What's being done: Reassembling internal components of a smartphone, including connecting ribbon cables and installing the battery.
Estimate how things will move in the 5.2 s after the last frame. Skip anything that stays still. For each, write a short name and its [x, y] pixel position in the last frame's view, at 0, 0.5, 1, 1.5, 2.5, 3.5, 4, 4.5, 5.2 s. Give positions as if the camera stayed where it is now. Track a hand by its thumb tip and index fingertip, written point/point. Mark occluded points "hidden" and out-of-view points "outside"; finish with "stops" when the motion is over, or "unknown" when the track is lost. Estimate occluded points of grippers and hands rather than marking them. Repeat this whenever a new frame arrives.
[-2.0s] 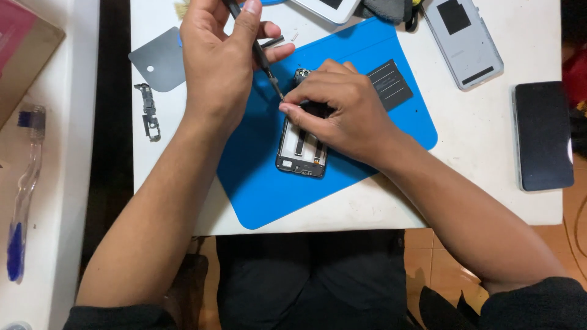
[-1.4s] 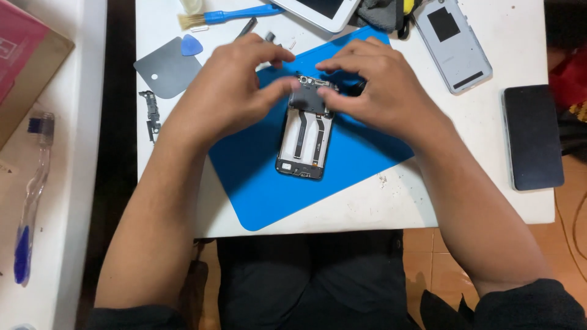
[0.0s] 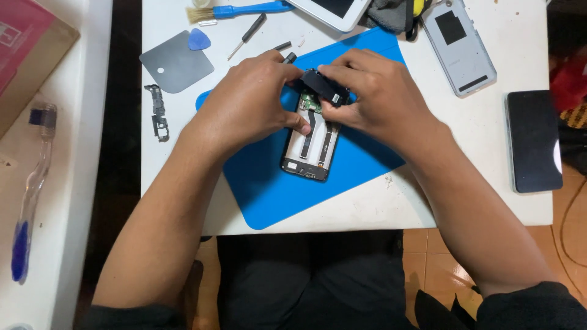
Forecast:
opened smartphone chassis: [313, 130] [319, 128] [319, 128] [319, 128] [319, 128] [319, 128] [319, 128] [319, 128] [331, 142]
black motherboard cover plate: [326, 88] [331, 73] [333, 56] [281, 51] [289, 63] stops
black phone battery: [394, 88] [394, 88] [394, 88] [394, 88] [376, 111] [325, 88] [379, 72] [321, 78] [317, 142]
left hand: [309, 131]/[301, 83] [310, 78]/[310, 65] [300, 60]/[308, 30] [263, 61]/[276, 39] [273, 89]/[294, 79] [297, 95]/[302, 79] [336, 119]/[344, 56] [304, 114]/[294, 39] [306, 172]/[278, 128]
right hand: [320, 101]/[320, 70] [337, 84]/[324, 64] [350, 52]/[342, 40] [360, 79]/[352, 67] [370, 104]/[364, 98] [349, 87]/[340, 78] [350, 66]/[342, 64] [342, 128]/[334, 112] [346, 156]/[331, 107]

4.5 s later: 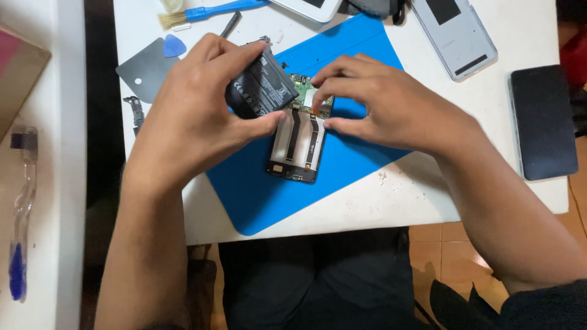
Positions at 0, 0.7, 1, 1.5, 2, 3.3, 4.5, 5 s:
opened smartphone chassis: [301, 128] [315, 142] [313, 142] [311, 140] [306, 148] [304, 147] [300, 148] [307, 142]
black phone battery: [263, 85] [275, 160] [288, 162] [288, 162] [242, 163] [235, 137] [228, 139] [282, 162]
left hand: [282, 116]/[264, 38] [293, 175]/[258, 132] [305, 179]/[279, 138] [304, 177]/[279, 138] [216, 159]/[236, 148] [224, 158]/[205, 119] [222, 157]/[202, 139] [256, 174]/[267, 175]
right hand: [328, 126]/[319, 110] [335, 154]/[315, 104] [338, 155]/[313, 106] [334, 155]/[315, 112] [335, 155]/[314, 114] [331, 155]/[312, 116] [332, 165]/[312, 115] [325, 178]/[308, 115]

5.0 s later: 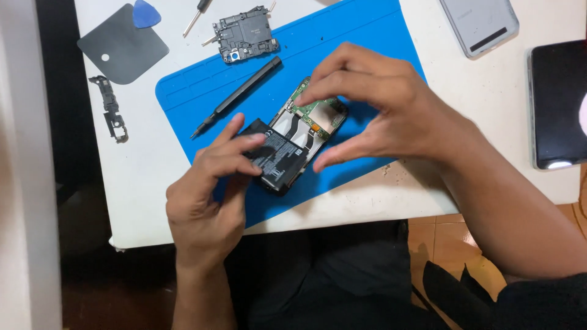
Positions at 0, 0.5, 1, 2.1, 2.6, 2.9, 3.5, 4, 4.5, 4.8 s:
black phone battery: [273, 154] [271, 145] [276, 150] [288, 151] [288, 150] [288, 148] stops
left hand: [245, 167]/[257, 170] [251, 159]/[266, 167] [265, 162]/[251, 145] [305, 180]/[292, 152] [306, 172]/[283, 138] [304, 173]/[284, 142] [301, 166]/[289, 138] [297, 162]/[292, 139] [313, 166]/[307, 139] [312, 165]/[308, 138]
right hand: [322, 171]/[302, 100] [317, 165]/[299, 137] [307, 151]/[297, 137] [310, 101]/[307, 95] [329, 157]/[302, 111] [322, 150]/[306, 111] [322, 133]/[308, 109] [326, 136]/[315, 116] [323, 138]/[305, 122] [325, 149]/[306, 133]

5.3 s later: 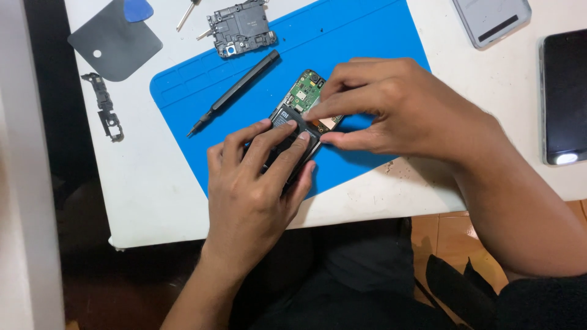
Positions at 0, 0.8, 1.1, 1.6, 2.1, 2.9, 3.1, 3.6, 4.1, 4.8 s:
opened smartphone chassis: [297, 123] [300, 127] [300, 128] [301, 127] [298, 123] [307, 118] [312, 113] [315, 128] stops
black motherboard cover plate: [242, 28] [242, 28] [242, 28] [242, 28] [242, 28] [242, 28] [242, 28] [252, 28] [304, 28] [336, 90]
black phone battery: [289, 139] [291, 143] [291, 144] [292, 143] [292, 141] [299, 135] [305, 131] [309, 139] stops
left hand: [313, 164]/[307, 134] [314, 165]/[299, 130] [315, 162]/[295, 125] [315, 162]/[290, 122] [314, 159]/[294, 119] [284, 162]/[286, 136] [303, 164]/[301, 133] [271, 52]/[252, 8] [294, 33]/[305, 15] [315, 90]/[330, 48]
right hand: [323, 140]/[306, 118] [326, 145]/[313, 106] [324, 150]/[306, 116] [330, 149]/[319, 110] [320, 155]/[308, 110] [334, 139]/[301, 91] [342, 98]/[320, 80] [357, 42]/[347, 37] [363, 18]/[347, 28] [355, 74]/[352, 71]

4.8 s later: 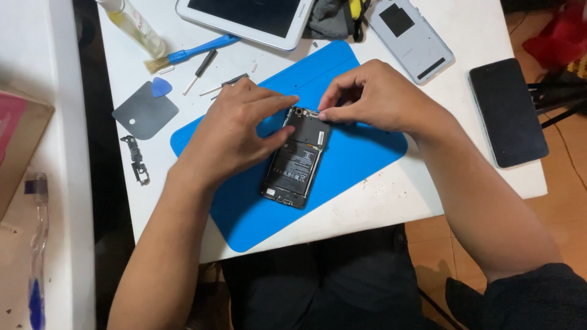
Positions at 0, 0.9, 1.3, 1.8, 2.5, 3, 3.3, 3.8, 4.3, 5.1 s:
black motherboard cover plate: [307, 129] [306, 129] [310, 130] [308, 130] [307, 130] [309, 131] [309, 133] [312, 136] [319, 137] [321, 135]
left hand: [291, 131]/[298, 100] [294, 132]/[298, 113] [299, 142]/[300, 109] [293, 128]/[297, 102] [291, 131]/[282, 117] [290, 132]/[288, 110] [292, 134]/[283, 119] [293, 134]/[286, 129] [300, 139]/[298, 131] [306, 124]/[312, 128]
right hand: [320, 116]/[319, 114] [320, 134]/[316, 116] [323, 119]/[319, 117] [323, 126]/[320, 118] [324, 162]/[309, 116] [325, 165]/[306, 113] [322, 172]/[302, 101] [320, 174]/[293, 99] [327, 179]/[307, 119] [317, 127]/[315, 120]

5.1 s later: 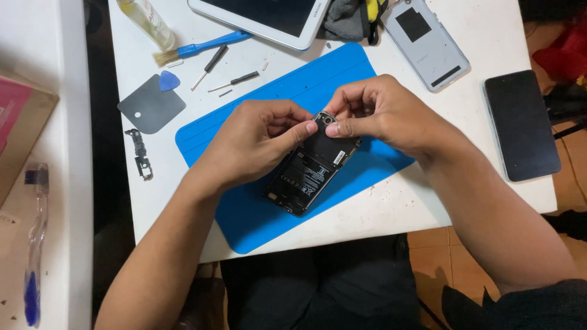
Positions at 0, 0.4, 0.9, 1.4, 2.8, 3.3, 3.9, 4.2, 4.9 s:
black precision screwdriver: hidden hidden hidden hidden [244, 149] [249, 89] [287, 92] [290, 94] [293, 97]
opened smartphone chassis: [312, 163] [312, 163] [310, 157] [307, 137] [325, 126] [328, 148] [319, 153] stops
black motherboard cover plate: [332, 140] [331, 140] [326, 133] [312, 106] [310, 97] [302, 137] [289, 153] stops
black phone battery: [306, 175] [305, 175] [301, 170] [303, 151] [331, 139] [339, 157] [331, 153] stops
left hand: [317, 129]/[322, 132] [319, 135]/[315, 133] [309, 122]/[303, 123] [301, 100]/[299, 95] [275, 127]/[261, 115] [256, 97]/[251, 87] [299, 109]/[283, 60] [300, 110]/[286, 63] [300, 112]/[290, 64]
right hand: [327, 131]/[325, 124] [321, 120]/[318, 124] [317, 106]/[319, 118] [317, 113]/[310, 107] [329, 100]/[312, 79] [323, 130]/[303, 106] [316, 162]/[308, 128] [316, 160]/[312, 131] [316, 160]/[313, 133]

